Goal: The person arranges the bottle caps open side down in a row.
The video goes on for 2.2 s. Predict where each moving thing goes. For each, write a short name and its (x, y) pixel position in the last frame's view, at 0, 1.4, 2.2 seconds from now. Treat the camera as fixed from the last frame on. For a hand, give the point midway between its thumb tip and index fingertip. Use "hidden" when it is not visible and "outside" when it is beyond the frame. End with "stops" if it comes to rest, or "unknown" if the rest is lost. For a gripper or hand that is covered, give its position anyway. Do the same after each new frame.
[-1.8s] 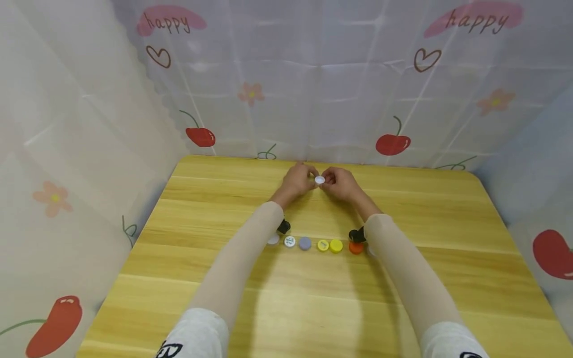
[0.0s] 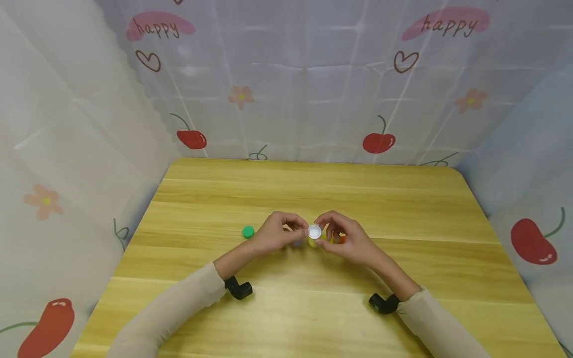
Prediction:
white bottle cap with printed top: (314, 232) (323, 241) (381, 243)
left hand: (310, 233) (321, 244) (377, 244)
right hand: (320, 234) (328, 245) (384, 246)

